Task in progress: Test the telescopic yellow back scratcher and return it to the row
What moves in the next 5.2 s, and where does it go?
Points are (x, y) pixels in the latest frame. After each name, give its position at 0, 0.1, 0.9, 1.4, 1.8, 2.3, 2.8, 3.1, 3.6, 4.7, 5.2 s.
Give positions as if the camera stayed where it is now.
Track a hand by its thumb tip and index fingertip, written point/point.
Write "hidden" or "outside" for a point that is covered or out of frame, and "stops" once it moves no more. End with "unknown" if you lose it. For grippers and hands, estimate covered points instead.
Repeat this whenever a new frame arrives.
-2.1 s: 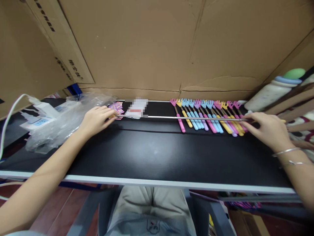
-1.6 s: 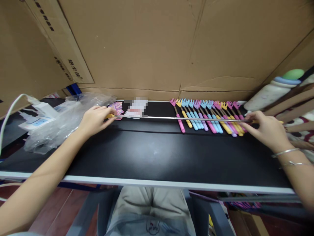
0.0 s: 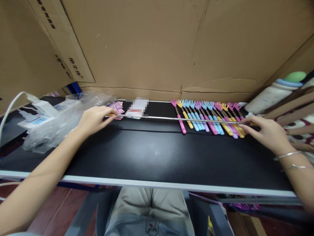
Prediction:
yellow telescopic back scratcher: (189, 119) (189, 119) (188, 118) (182, 123) (182, 130) (182, 129) (180, 116) (184, 114) (189, 117) (187, 116) (180, 127)
left hand: (115, 116)/(115, 115) (115, 116)/(115, 115) (113, 114)/(111, 114) (128, 116)/(128, 117) (168, 128)/(161, 128) (168, 128)/(162, 128) (123, 112)/(119, 112) (106, 109)/(104, 109) (110, 114)/(108, 113) (109, 113)/(107, 113) (146, 123)/(140, 125)
right hand: (240, 126)/(242, 125) (240, 126)/(242, 125) (241, 124)/(239, 123) (214, 129)/(211, 130) (177, 130)/(178, 133) (174, 130)/(179, 130) (212, 121)/(219, 123) (242, 121)/(246, 123) (245, 123)/(248, 119) (244, 125)/(240, 121) (196, 128)/(198, 129)

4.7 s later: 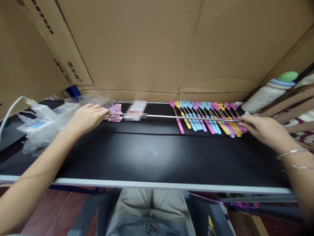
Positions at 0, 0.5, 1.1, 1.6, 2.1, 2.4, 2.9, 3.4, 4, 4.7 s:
yellow telescopic back scratcher: (184, 117) (178, 128) (180, 130) (180, 130) (178, 126) (178, 129) (179, 133) (181, 116) (179, 120) (176, 133)
left hand: (108, 115)/(106, 116) (144, 125)/(138, 126) (161, 129)/(154, 131) (163, 128)/(158, 128) (160, 125)/(156, 127) (162, 128)/(157, 129) (164, 131)/(159, 132) (127, 114)/(125, 116) (126, 119)/(126, 118) (156, 133)/(156, 133)
right hand: (240, 124)/(237, 121) (193, 129)/(196, 130) (183, 131)/(186, 131) (179, 131)/(181, 130) (180, 126)/(181, 127) (178, 130)/(179, 129) (173, 135)/(175, 133) (213, 119)/(213, 120) (216, 124)/(215, 124) (184, 132)/(182, 132)

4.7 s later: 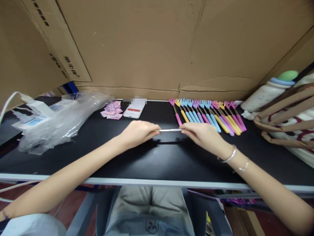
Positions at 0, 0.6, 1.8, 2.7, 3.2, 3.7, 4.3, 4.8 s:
yellow telescopic back scratcher: (177, 130) (175, 129) (173, 126) (170, 114) (172, 114) stops
left hand: (156, 131)/(156, 131) (162, 127)/(158, 127) (154, 124)/(154, 113) (149, 128)/(151, 126) (149, 128)/(151, 126) (150, 128)/(151, 126) (157, 136)/(160, 134) (157, 137)/(160, 134)
right hand: (185, 130)/(182, 130) (174, 131)/(173, 130) (176, 130)/(175, 128) (168, 110)/(167, 108) (170, 110)/(170, 110) (170, 127)/(170, 129) (166, 132)/(165, 136) (166, 133)/(164, 137)

